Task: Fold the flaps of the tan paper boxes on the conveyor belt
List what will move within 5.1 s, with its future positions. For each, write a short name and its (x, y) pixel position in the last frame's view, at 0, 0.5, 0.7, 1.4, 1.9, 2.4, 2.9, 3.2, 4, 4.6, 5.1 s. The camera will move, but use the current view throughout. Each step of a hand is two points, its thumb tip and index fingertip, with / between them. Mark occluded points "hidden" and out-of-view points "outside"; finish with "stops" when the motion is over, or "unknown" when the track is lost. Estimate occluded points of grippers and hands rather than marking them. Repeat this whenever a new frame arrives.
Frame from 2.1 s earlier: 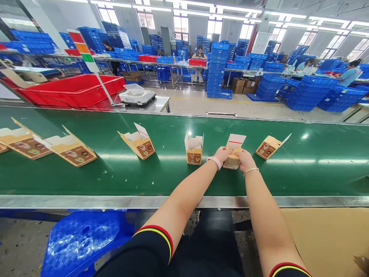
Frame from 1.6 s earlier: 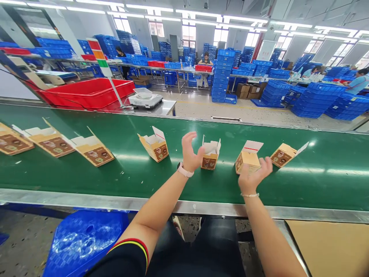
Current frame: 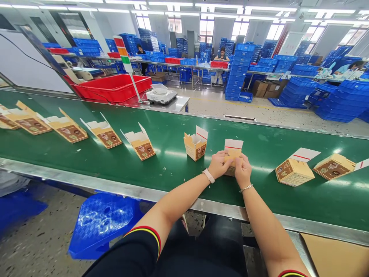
tan paper box: (232, 160) (244, 165) (327, 179) stops
tan paper box: (195, 145) (195, 145) (195, 145) (221, 152) (234, 155) (240, 160) (249, 163) (336, 174) stops
tan paper box: (141, 145) (141, 145) (141, 145) (141, 145) (141, 145) (141, 145) (141, 145) (141, 145) (216, 162) (230, 156) (248, 163)
tan paper box: (107, 135) (107, 135) (107, 135) (107, 135) (107, 135) (107, 135) (107, 135) (107, 135) (107, 135) (107, 135) (191, 146)
left hand: (231, 159)/(232, 162) (242, 162)/(238, 157) (230, 148)/(226, 145) (217, 148)/(220, 154) (232, 152)/(232, 148) (213, 145)/(212, 144) (156, 143)/(152, 138) (182, 147)/(184, 143) (214, 158)/(211, 153) (167, 148)/(164, 148) (195, 150)/(182, 138)
right hand: (236, 158)/(232, 160) (243, 158)/(250, 155) (249, 163)/(265, 157) (223, 151)/(222, 157) (233, 150)/(235, 148) (241, 154)/(241, 153) (259, 149)/(261, 151) (217, 165)/(217, 152) (217, 156)/(222, 152) (218, 161)/(221, 154) (216, 171)/(218, 163)

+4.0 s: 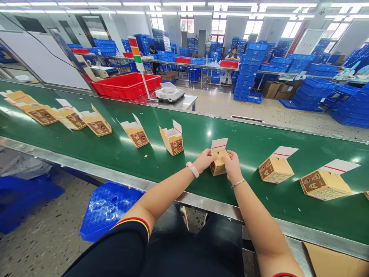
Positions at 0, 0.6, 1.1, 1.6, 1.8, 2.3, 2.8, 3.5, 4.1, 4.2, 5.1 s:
tan paper box: (219, 161) (233, 155) (303, 180) stops
tan paper box: (173, 140) (173, 140) (194, 145) (217, 158) (223, 156) (231, 156) (240, 160) (240, 160) (260, 156) (260, 158) (271, 174)
left hand: (218, 157)/(216, 152) (172, 145)/(170, 145) (199, 149)/(188, 136) (211, 159)/(213, 158) (220, 151)/(218, 158) (232, 160)/(234, 147) (241, 171)/(244, 156) (227, 165)/(227, 156) (218, 160)/(219, 155) (219, 160)/(220, 155) (220, 170)/(222, 168)
right hand: (221, 155)/(226, 152) (222, 161)/(226, 154) (219, 170)/(221, 163) (216, 161)/(215, 157) (225, 154)/(227, 157) (235, 153)/(237, 151) (248, 152)/(246, 156) (246, 162)/(248, 155) (246, 151)/(265, 145) (249, 151)/(269, 146) (264, 180)/(277, 170)

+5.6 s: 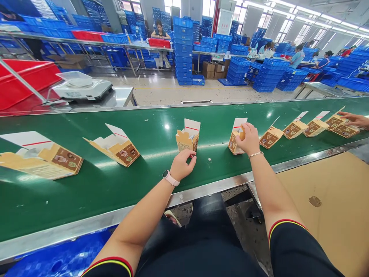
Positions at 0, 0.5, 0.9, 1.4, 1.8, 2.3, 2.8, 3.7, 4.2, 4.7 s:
tan paper box: (237, 140) (248, 140) (263, 140) (280, 136) (279, 137) (281, 137) (303, 133) stops
tan paper box: (188, 138) (188, 138) (188, 138) (188, 138) (232, 133) (228, 138) (228, 146) (239, 151) (251, 137) (272, 128)
tan paper box: (121, 150) (121, 150) (121, 150) (121, 150) (121, 150) (121, 150) (121, 150) (121, 150) (212, 131) (226, 143)
left hand: (194, 157)/(195, 157) (197, 157)/(200, 157) (204, 157)/(205, 158) (220, 147)/(214, 137) (237, 143)/(220, 128) (228, 145)/(216, 133) (225, 157)/(212, 142) unknown
right hand: (237, 136)/(239, 125) (242, 141)/(242, 131) (254, 141)/(253, 135) (266, 140)/(274, 129) (266, 139)/(266, 134) (270, 139)/(272, 132) (255, 144)/(261, 131) (231, 145)/(236, 142) (241, 144)/(254, 134) (220, 152)/(218, 145)

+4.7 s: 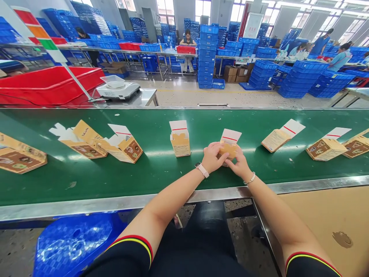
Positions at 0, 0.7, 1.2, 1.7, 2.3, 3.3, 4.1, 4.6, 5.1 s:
tan paper box: (228, 149) (233, 151) (276, 143) stops
tan paper box: (180, 142) (180, 142) (196, 140) (203, 141) (254, 132) stops
tan paper box: (125, 148) (125, 148) (125, 148) (125, 148) (138, 139) (173, 142) (195, 144) (242, 140) (242, 140)
tan paper box: (86, 142) (86, 142) (86, 142) (86, 142) (86, 142) (86, 142) (86, 142) (162, 137) (179, 132)
left hand: (227, 154)/(225, 149) (235, 146)/(228, 139) (198, 140)/(198, 133) unknown
right hand: (224, 159)/(223, 151) (240, 148)/(248, 143) (206, 144)/(209, 133) (210, 133)/(215, 133) (196, 149)/(206, 135) (191, 139)/(192, 144) (204, 138)/(207, 135) (186, 149)/(188, 138) (193, 136)/(196, 134)

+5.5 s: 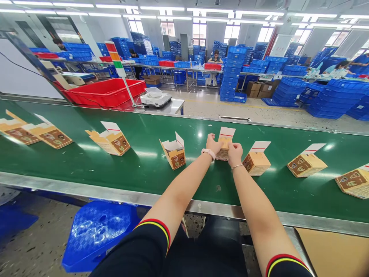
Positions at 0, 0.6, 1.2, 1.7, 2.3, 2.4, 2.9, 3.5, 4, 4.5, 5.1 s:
tan paper box: (224, 146) (233, 148) (265, 153) (265, 153) (265, 153) (265, 153) (265, 153) (265, 153) (265, 153) (265, 153) hidden
tan paper box: (175, 154) (175, 154) (175, 154) (208, 150) (217, 155) (219, 155) (227, 153) (232, 155) stops
tan paper box: (114, 142) (114, 142) (114, 142) (114, 142) (114, 142) (114, 142) (114, 142) (114, 142) (172, 148) (189, 150) (206, 152)
tan paper box: (53, 136) (53, 136) (53, 136) (53, 136) (53, 136) (53, 136) (53, 136) (53, 136) (53, 136) (53, 136) (121, 142)
left hand: (223, 143)/(217, 137) (233, 144)/(229, 141) (166, 133)/(169, 132) (207, 148)/(209, 149) (223, 146)/(220, 147) (226, 146)/(222, 147) (196, 148)/(195, 149) (158, 138)/(156, 133) (183, 142)/(183, 146) unknown

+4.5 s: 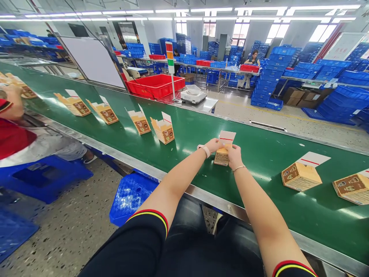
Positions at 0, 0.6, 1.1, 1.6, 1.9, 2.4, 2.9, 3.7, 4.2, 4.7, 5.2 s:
tan paper box: (224, 152) (302, 176) stops
tan paper box: (164, 131) (176, 133) (212, 157) (221, 162) (271, 180) stops
tan paper box: (141, 122) (141, 122) (141, 122) (141, 122) (141, 122) (166, 127) (191, 136) (220, 159) (229, 163) stops
tan paper box: (107, 113) (107, 113) (107, 113) (107, 113) (107, 113) (107, 113) (107, 113) (107, 113) (107, 113) (154, 127) (201, 155)
right hand: (226, 147)/(232, 145) (227, 168)/(231, 160) (215, 156)/(214, 160) (223, 156)/(230, 153) (235, 172)/(245, 166) (216, 180)/(216, 177) (208, 176)/(206, 168) (224, 156)/(229, 159) (235, 162)/(243, 160) (237, 196)/(239, 195) (208, 179)/(208, 164)

